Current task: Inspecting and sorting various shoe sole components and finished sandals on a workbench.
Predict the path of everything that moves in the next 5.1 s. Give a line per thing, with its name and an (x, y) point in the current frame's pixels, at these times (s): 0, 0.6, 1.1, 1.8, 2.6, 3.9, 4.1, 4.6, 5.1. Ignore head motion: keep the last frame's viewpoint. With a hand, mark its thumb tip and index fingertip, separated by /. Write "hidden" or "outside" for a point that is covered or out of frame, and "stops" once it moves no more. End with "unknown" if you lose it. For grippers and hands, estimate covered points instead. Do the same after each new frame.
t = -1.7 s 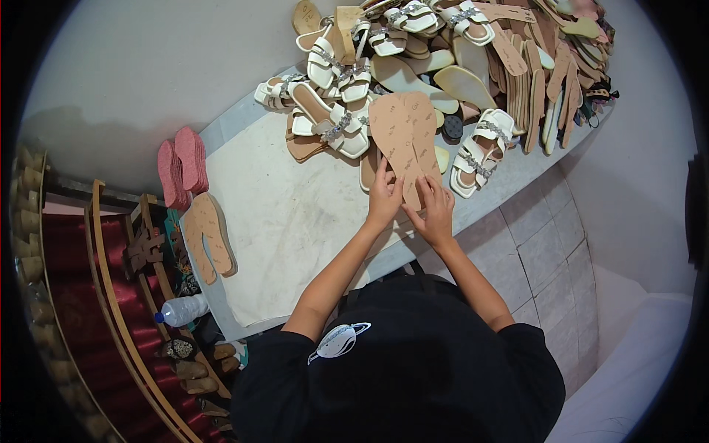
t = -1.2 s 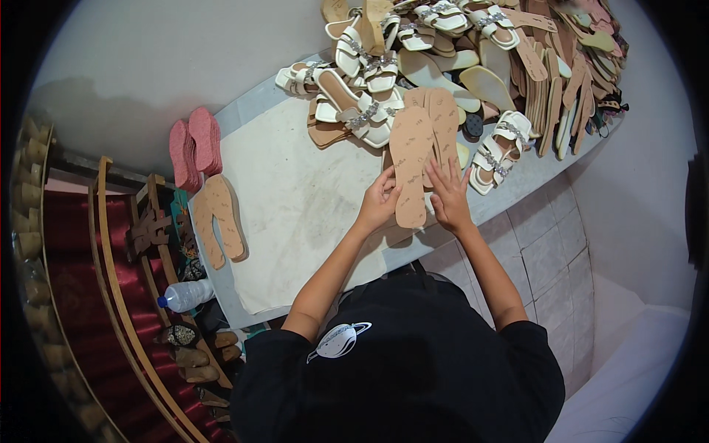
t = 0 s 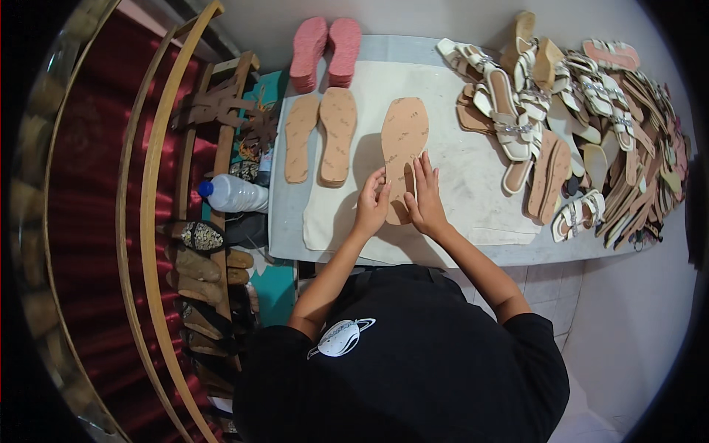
tan printed insole: (403, 155) (300, 143) (301, 133) stops
tan printed insole: (556, 179) (556, 179) (556, 179) (556, 179) (556, 179) (556, 179) (556, 179) (548, 176) (494, 178)
left hand: (391, 185)/(387, 168) (296, 168)/(293, 156) (293, 153)/(292, 143) (298, 157)/(294, 146) (351, 164)/(348, 148) (528, 213)/(540, 188) (531, 210)/(539, 186) (529, 184)/(526, 168) (470, 192)/(473, 175)
right hand: (405, 193)/(418, 159) (312, 182)/(312, 150) (299, 168)/(304, 138) (295, 166)/(305, 140) (362, 171)/(367, 145) (530, 214)/(548, 203) (533, 214)/(551, 204) (518, 231)/(526, 213) (478, 230)/(472, 203)

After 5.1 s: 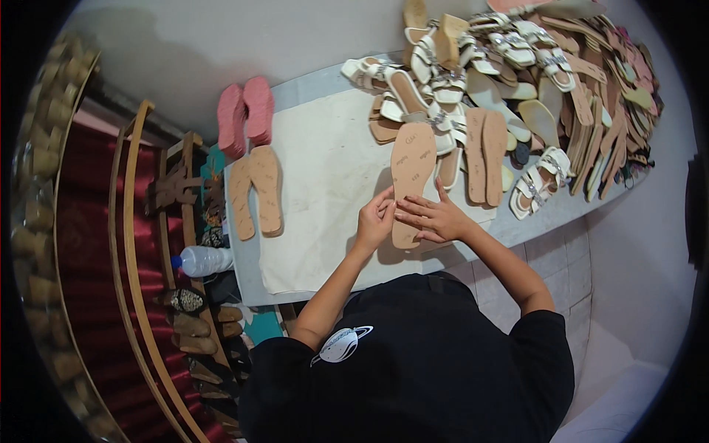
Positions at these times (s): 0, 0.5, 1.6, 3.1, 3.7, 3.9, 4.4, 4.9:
tan printed insole: (411, 183) (315, 218) (243, 196) (246, 195) (239, 198) stops
left hand: (394, 204)/(394, 186) (306, 240)/(305, 227) (244, 213)/(242, 205) (243, 213)/(242, 207) (312, 205)/(307, 190) (374, 204)/(374, 189) (473, 202)/(480, 180) (477, 195)/(478, 175)
right hand: (415, 237)/(398, 214) (331, 190)/(320, 163) (251, 215)/(252, 191) (260, 221)/(256, 201) (325, 209)/(324, 185) (384, 210)/(388, 186) (484, 203)/(494, 188) (488, 198)/(505, 181)

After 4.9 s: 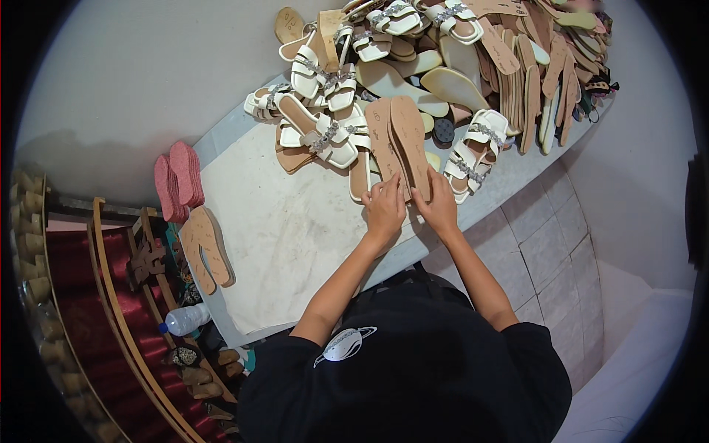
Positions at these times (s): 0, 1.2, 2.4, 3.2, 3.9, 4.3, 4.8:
tan printed insole: (412, 145) (281, 246) (192, 256) (200, 252) (195, 257) stops
left hand: (402, 193)/(397, 173) (280, 272)/(281, 269) (195, 271)/(192, 265) (203, 269)/(200, 262) (201, 269)/(196, 262) (249, 253)/(244, 240) (365, 216)/(362, 194)
right hand: (415, 193)/(431, 168) (275, 194)/(268, 167) (210, 281)/(207, 256) (215, 287)/(214, 256) (215, 276)/(210, 252) (256, 253)/(250, 233) (383, 212)/(389, 191)

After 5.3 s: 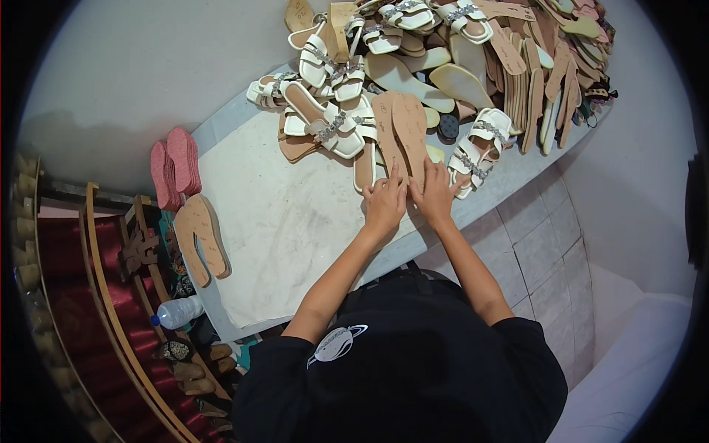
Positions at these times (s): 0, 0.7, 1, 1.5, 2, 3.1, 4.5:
tan printed insole: (413, 140) (364, 167) (343, 195) (257, 234) (192, 263) (191, 244) (189, 249)
left hand: (404, 189)/(395, 165) (358, 192)/(355, 177) (336, 222)/(336, 203) (262, 261)/(259, 247) (201, 280)/(198, 270) (197, 261)/(194, 252) (267, 248)/(262, 233)
right hand: (412, 181)/(429, 158) (401, 220)/(383, 199) (363, 250)/(335, 238) (260, 204)/(251, 174) (219, 294)/(199, 265) (206, 280)/(197, 249) (279, 248)/(275, 224)

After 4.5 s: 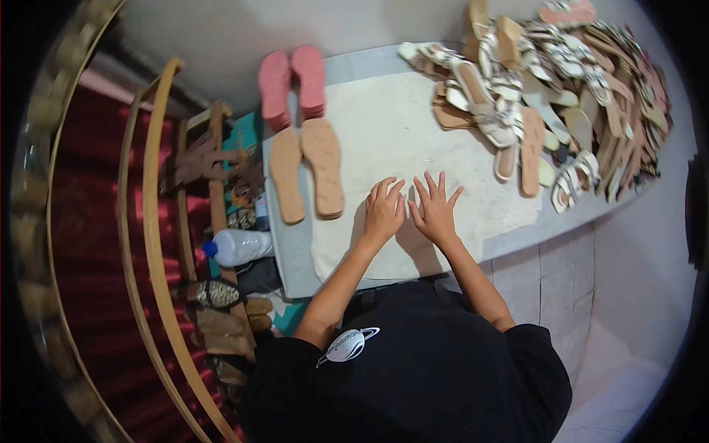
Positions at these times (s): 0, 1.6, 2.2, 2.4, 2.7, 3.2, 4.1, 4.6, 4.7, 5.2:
tan printed insole: (532, 151) (530, 152) (510, 174) (493, 193) (460, 192) (365, 185) (293, 173) stops
left hand: (403, 200)/(403, 183) (521, 178)/(522, 179) (491, 198)/(493, 195) (474, 216)/(476, 211) (444, 224)/(445, 217) (364, 221)/(362, 207) (288, 200)/(287, 193) (286, 199)/(284, 192) (287, 200)/(284, 193) (291, 181)/(270, 173)
right hand: (412, 204)/(417, 179) (518, 205)/(536, 183) (507, 223)/(505, 196) (497, 208)/(483, 187) (476, 147)/(474, 124) (389, 212)/(387, 181) unknown

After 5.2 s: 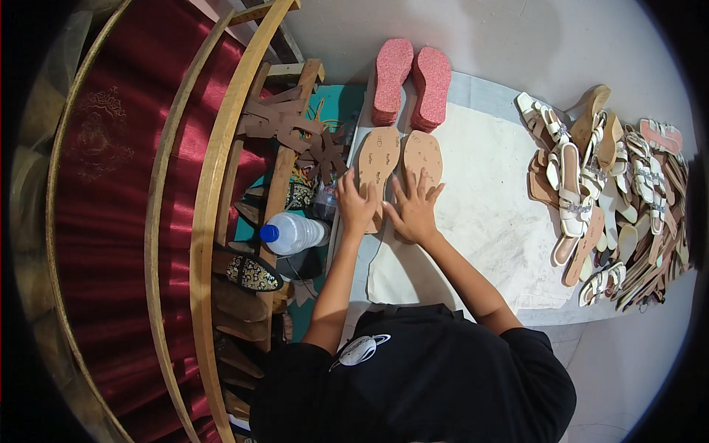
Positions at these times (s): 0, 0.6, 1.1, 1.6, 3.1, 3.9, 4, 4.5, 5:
tan printed insole: (585, 245) (585, 245) (585, 245) (585, 245) (585, 245) (576, 246) (571, 247) (566, 251) (573, 271)
left hand: (373, 185)/(352, 167) (394, 168)/(374, 134) (394, 171)/(373, 138) (421, 222)/(417, 198) (546, 279)/(556, 262) (560, 271)/(561, 262) (556, 272)/(556, 260) (548, 275)/(548, 265) (549, 289)/(548, 278)
right hand: (384, 207)/(397, 178) (395, 187)/(408, 161) (394, 186)/(404, 161) (428, 232)/(433, 208) (555, 272)/(573, 262) (549, 292)/(570, 280) (545, 298)/(565, 281) (552, 299)/(558, 283) (550, 312)/(549, 296)

